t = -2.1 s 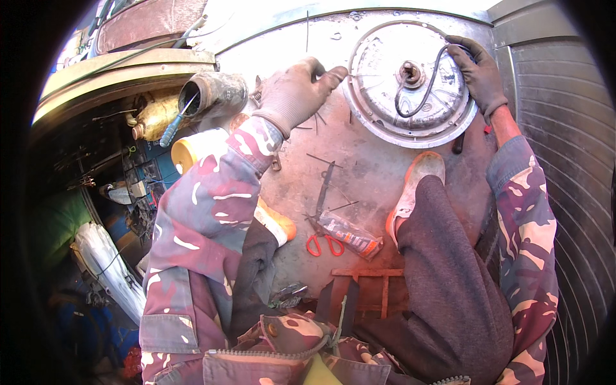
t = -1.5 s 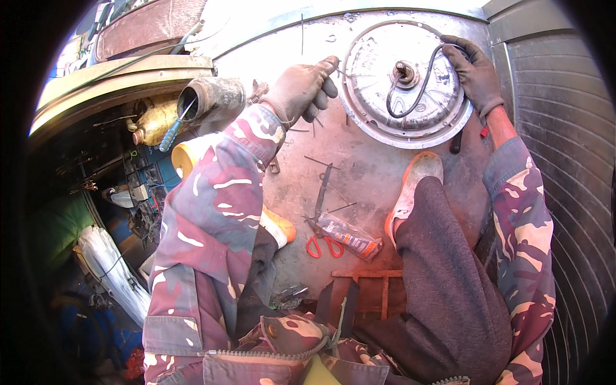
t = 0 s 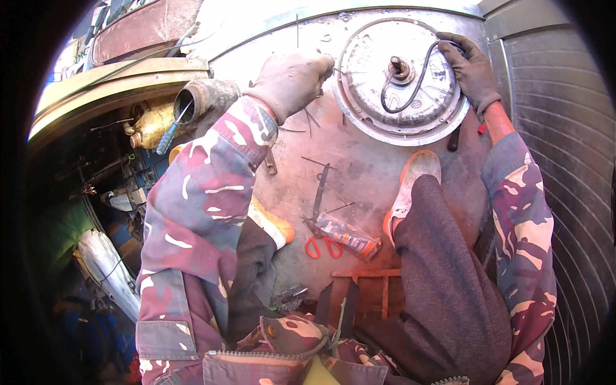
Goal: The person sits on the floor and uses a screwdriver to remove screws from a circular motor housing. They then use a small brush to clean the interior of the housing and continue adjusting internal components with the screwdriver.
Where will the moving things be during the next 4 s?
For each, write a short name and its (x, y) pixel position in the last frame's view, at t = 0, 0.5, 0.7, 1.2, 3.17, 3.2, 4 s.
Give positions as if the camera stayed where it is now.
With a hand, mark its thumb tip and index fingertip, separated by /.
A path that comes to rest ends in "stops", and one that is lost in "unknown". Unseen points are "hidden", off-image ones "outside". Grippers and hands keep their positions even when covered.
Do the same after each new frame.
round silver hub motor with black cable: (401, 81) (401, 80) (400, 82) (400, 82) (389, 88) stops
L-shaped metal hex key: (341, 72) (343, 72) (349, 75) (350, 80) (337, 100) (342, 97) (345, 98)
left hand: (330, 76)/(324, 65) (335, 61)/(317, 80) (331, 74)/(332, 62) (345, 85)/(320, 83) (325, 108)/(315, 112) (324, 105)/(314, 114) (325, 93)/(328, 108)
right hand: (439, 45)/(439, 39) (440, 46)/(440, 40) (437, 47)/(438, 39) (436, 46)/(436, 38) (397, 43)/(399, 33) stops

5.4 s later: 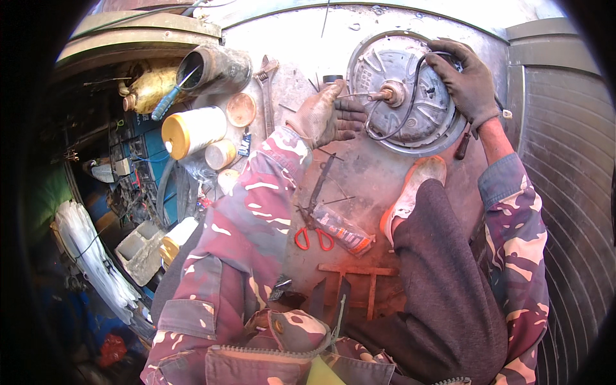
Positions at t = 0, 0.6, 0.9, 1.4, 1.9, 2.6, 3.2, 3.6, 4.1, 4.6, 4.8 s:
left hand: (339, 81)/(360, 109) (342, 103)/(323, 100) (329, 84)/(345, 119) (341, 104)/(334, 97) (336, 91)/(350, 118) (339, 102)/(321, 107) (342, 100)/(336, 101) (340, 110)/(328, 98) (337, 83)/(361, 101) (331, 106)/(325, 100) (334, 105)/(323, 100)

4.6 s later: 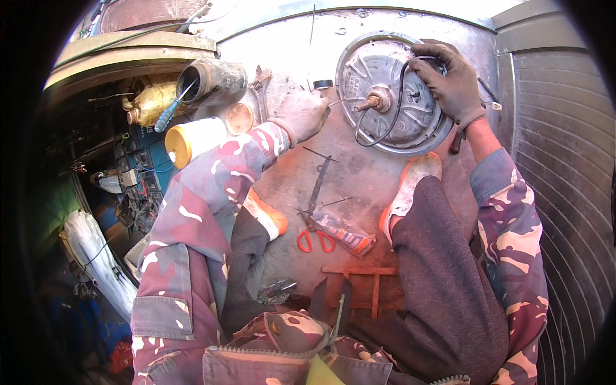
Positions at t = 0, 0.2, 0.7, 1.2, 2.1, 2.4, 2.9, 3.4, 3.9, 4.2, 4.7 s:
round orange plastic lid: (240, 118) (240, 118) (240, 118) (240, 118) (240, 118) (240, 118) (244, 114) (283, 164) stops
left hand: (326, 111)/(320, 106) (328, 110)/(318, 106) (326, 93)/(349, 120) (324, 96)/(345, 111) (261, 105)/(256, 99) (243, 135)/(228, 128) (255, 124)/(231, 106) (290, 181)/(276, 146) (252, 127)/(245, 122) (250, 129)/(247, 127) (246, 120)/(242, 121)

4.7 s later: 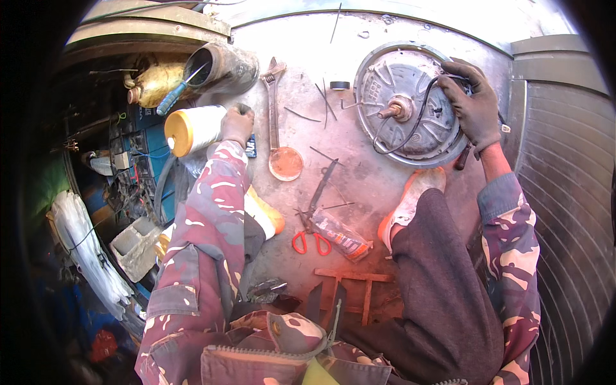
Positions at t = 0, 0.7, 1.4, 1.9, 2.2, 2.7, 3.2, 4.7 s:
left hand: (251, 112)/(246, 113) (308, 81)/(316, 76) (391, 59)/(392, 55) (394, 59)/(396, 55) (391, 58)/(392, 55) (390, 58)/(389, 56) (391, 58)/(387, 56) (355, 57)/(357, 57)
right hand: (443, 80)/(445, 67) (445, 85)/(448, 72) (456, 82)/(459, 61) (459, 74)/(451, 62) stops

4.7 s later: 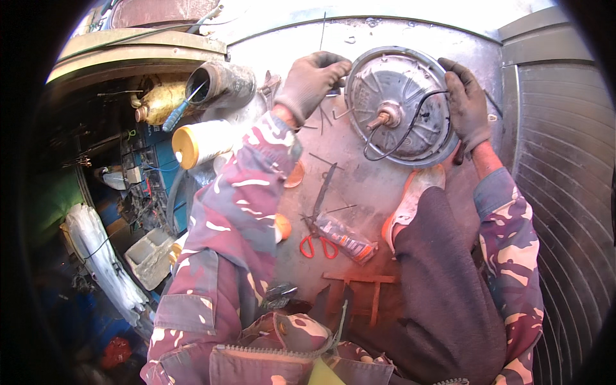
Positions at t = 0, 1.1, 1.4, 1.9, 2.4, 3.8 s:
round orange plastic lid: (294, 174) (281, 174) (297, 184) stops
silver and orange sealant tube: (346, 239) (346, 239) (346, 239) (346, 239) (346, 239) (344, 263)
left hand: (345, 66)/(348, 65) (271, 166)/(261, 159) (285, 184)/(278, 178) (257, 165)/(252, 162) (315, 203)/(308, 197) (324, 268)/(324, 261)

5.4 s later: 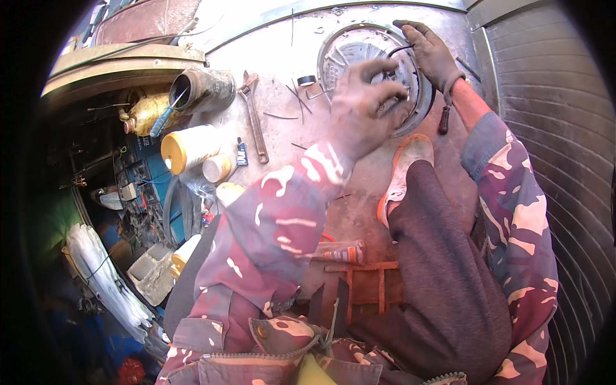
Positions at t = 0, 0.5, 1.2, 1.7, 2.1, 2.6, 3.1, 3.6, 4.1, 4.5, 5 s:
left hand: (403, 109)/(402, 98) (411, 86)/(413, 74) (408, 84)/(408, 71) (403, 70)/(407, 59) (402, 71)/(406, 63) (402, 75)/(403, 62) (296, 92)/(315, 113) (307, 87)/(320, 97) (308, 89)/(315, 97) (310, 99)/(309, 103) (306, 98)/(321, 107)
right hand: (404, 28)/(393, 25) (399, 28)/(391, 26) (400, 28)/(391, 27) (401, 29)/(391, 26) (405, 30)/(395, 27) (408, 30)/(399, 27) (411, 32)/(402, 28) (414, 33)/(404, 28) (412, 34)/(403, 29) (416, 37)/(406, 31) (414, 39)/(404, 32)

